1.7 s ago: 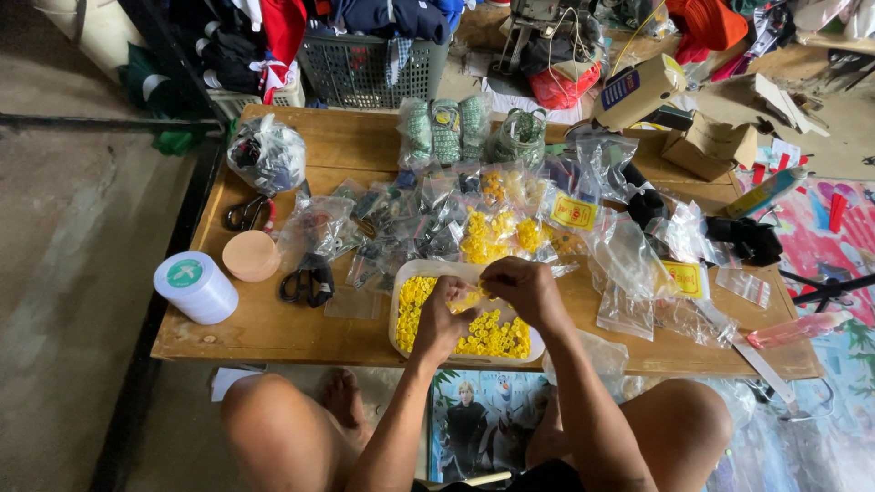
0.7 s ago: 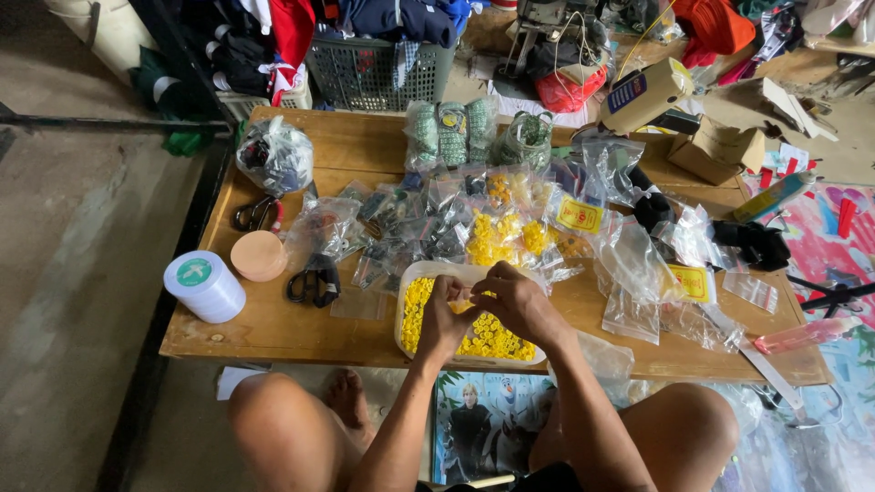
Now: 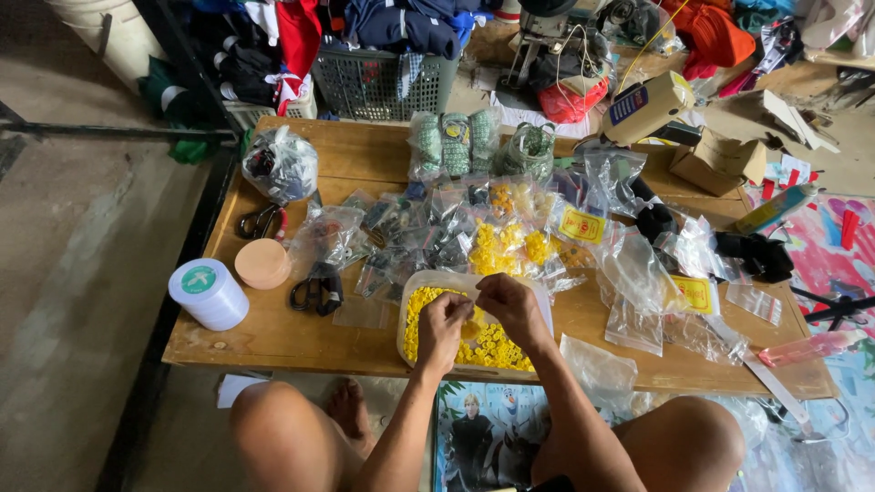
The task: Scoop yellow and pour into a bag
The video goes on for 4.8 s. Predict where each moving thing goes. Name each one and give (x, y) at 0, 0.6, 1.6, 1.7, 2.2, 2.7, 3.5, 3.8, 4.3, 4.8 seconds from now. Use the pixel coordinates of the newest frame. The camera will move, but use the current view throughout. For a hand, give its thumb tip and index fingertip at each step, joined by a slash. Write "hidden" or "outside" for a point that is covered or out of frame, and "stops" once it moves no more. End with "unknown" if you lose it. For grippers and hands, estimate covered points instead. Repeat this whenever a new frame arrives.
small zip bag of yellow buttons: (473, 318) (472, 324) (473, 322) (477, 307) (493, 249) stops
small clear zip bag for yellow buttons: (361, 312) (361, 312) (361, 312) (361, 312) (361, 312) (361, 312) (361, 312) (361, 312) (362, 302) (384, 282)
left hand: (468, 302)/(472, 306) (473, 308)/(479, 312) (459, 294)/(465, 298) (454, 293)/(463, 294) (460, 302)/(465, 295) (465, 307)/(470, 302) (462, 304)/(469, 303) (440, 295)/(448, 289) (374, 313)/(374, 290) (362, 288)/(366, 279)
right hand: (479, 301)/(478, 287) (475, 309)/(472, 296) (473, 303)/(470, 311) (489, 282)/(484, 294) (504, 232)/(517, 217) (496, 240)/(486, 232) (492, 268)/(484, 267) (474, 299)/(468, 298) (473, 299)/(470, 299) (473, 296)/(468, 291)

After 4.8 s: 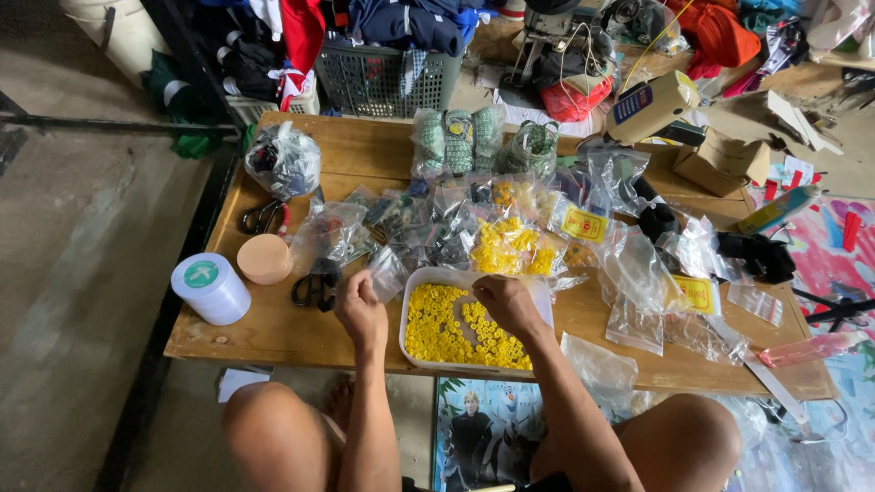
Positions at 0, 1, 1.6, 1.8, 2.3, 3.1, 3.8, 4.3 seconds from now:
small clear zip bag for yellow buttons: (387, 277) (464, 322) (468, 322) (467, 322) (474, 288) (471, 314) (466, 327) (468, 322)
left hand: (365, 283)/(369, 274) (471, 303)/(475, 307) (473, 301)/(479, 304) (462, 297)/(468, 300) (453, 304)/(447, 275) (467, 297)/(475, 298) (475, 301)/(455, 312) (475, 302)/(464, 306)
right hand: (476, 292)/(471, 287) (469, 307)/(477, 307) (476, 308)/(475, 307) (467, 307)/(473, 307) (488, 285)/(491, 282) (480, 301)/(477, 299) (469, 306)/(466, 301) (473, 303)/(472, 294)

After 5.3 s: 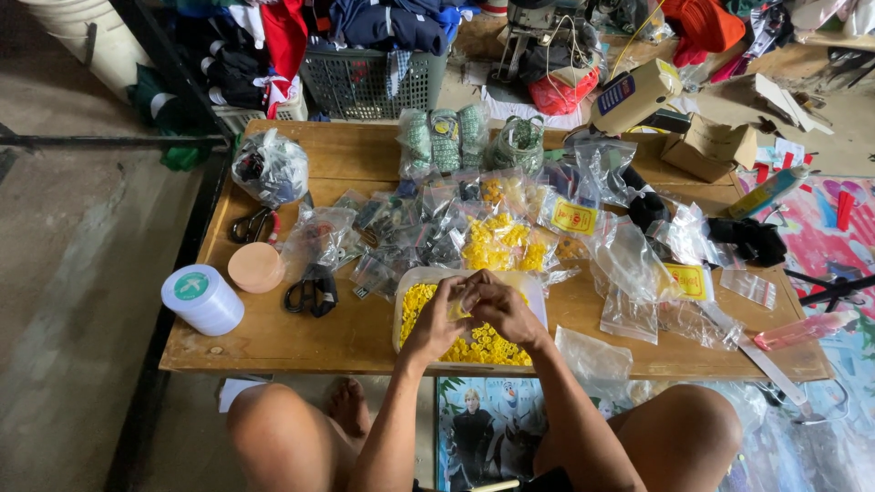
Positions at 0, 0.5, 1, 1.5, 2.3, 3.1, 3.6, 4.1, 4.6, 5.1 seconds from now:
small clear zip bag for yellow buttons: (461, 310) (464, 315) (449, 295) (417, 289) (458, 296) (462, 308) (463, 312) (463, 312) (445, 298) (462, 304)
left hand: (487, 320)/(473, 284) (476, 318)/(466, 299) (456, 297)/(450, 289) (434, 285)/(412, 271) (465, 304)/(452, 293) (476, 317)/(463, 285) (481, 314)/(472, 286) (483, 314)/(473, 284) (459, 299)/(443, 277) (470, 309)/(460, 284)
right hand: (465, 311)/(462, 317) (458, 308)/(463, 312) (456, 287)/(451, 287) (420, 337)/(427, 313) (484, 299)/(480, 291) (472, 304)/(467, 303) (471, 305)/(467, 301) (472, 300)/(467, 296) (454, 373)/(456, 340) (480, 305)/(476, 301)

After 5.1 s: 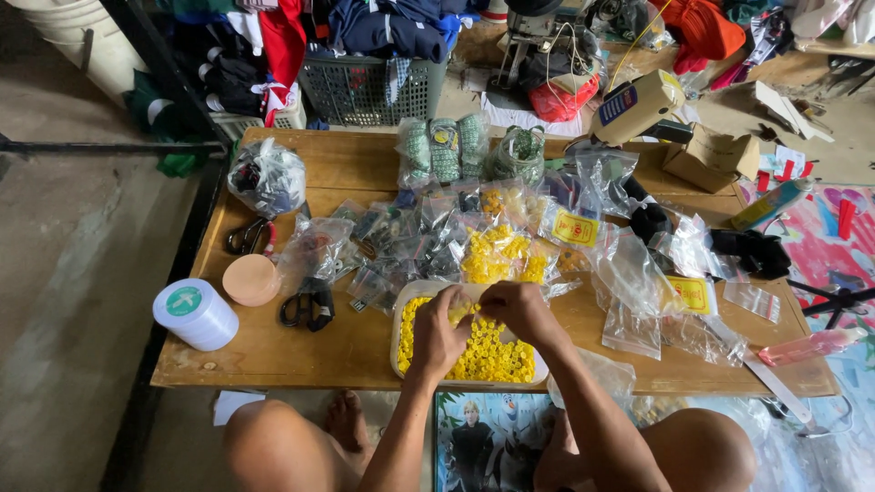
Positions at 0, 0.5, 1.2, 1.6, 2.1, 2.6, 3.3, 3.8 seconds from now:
left hand: (472, 314)/(462, 289) (479, 320)/(469, 291) (458, 306)/(444, 285) (467, 310)/(452, 285) (480, 321)/(467, 291) (478, 318)/(466, 290) (470, 313)/(471, 299) (467, 306)/(470, 307)
right hand: (482, 310)/(478, 306) (471, 303)/(468, 303) (478, 356)/(482, 325) (490, 338)/(489, 344) (482, 294)/(483, 284) (479, 300)/(473, 301) (476, 306)/(475, 306) (472, 305)/(472, 288)

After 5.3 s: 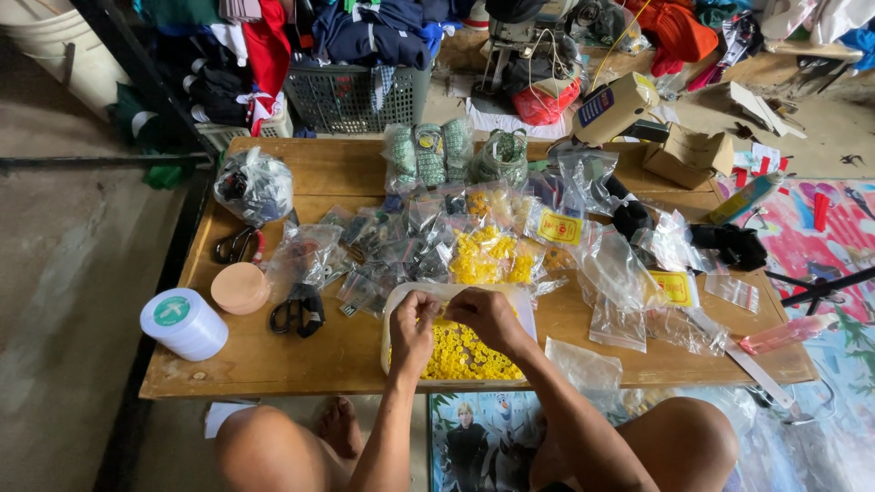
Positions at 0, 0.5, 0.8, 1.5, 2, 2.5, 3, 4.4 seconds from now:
small clear zip bag for yellow buttons: (446, 325) (468, 262) (476, 257) stops
left hand: (435, 303)/(441, 309) (427, 297)/(437, 301) (427, 298)/(435, 300) (447, 319)/(450, 331) (433, 306)/(442, 305) (436, 307)/(445, 309) (433, 306)/(442, 306) (439, 306)/(447, 311)
right hand: (446, 315)/(446, 312) (485, 253)/(482, 258) (495, 242)/(504, 226) (471, 311)/(469, 306) (451, 369)/(442, 352) (486, 326)/(483, 326) (443, 353)/(437, 339) (460, 342)/(457, 333)

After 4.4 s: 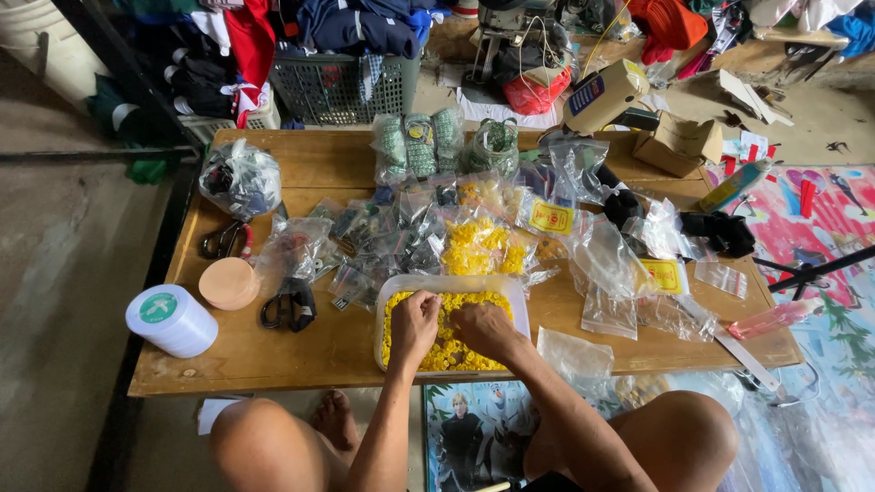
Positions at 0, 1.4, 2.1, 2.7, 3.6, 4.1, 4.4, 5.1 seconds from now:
small empty clear zip bag: hidden hidden (531, 236) (461, 297) (455, 293) stops
large clear plastic bag: (603, 254) (603, 254) (565, 271) (560, 279) (561, 264) (557, 270) (578, 286) (591, 285)
left hand: (434, 298)/(442, 302) (432, 301)/(442, 303) (446, 301)/(452, 302) (456, 310)/(458, 300) (446, 302)/(448, 312) stops
right hand: (456, 334)/(452, 324) (629, 265)/(637, 257) (545, 254)/(542, 243) (478, 312)/(469, 306) (530, 272)/(525, 271) (574, 259)/(576, 253) (609, 257)/(627, 251) (638, 259)/(646, 255)

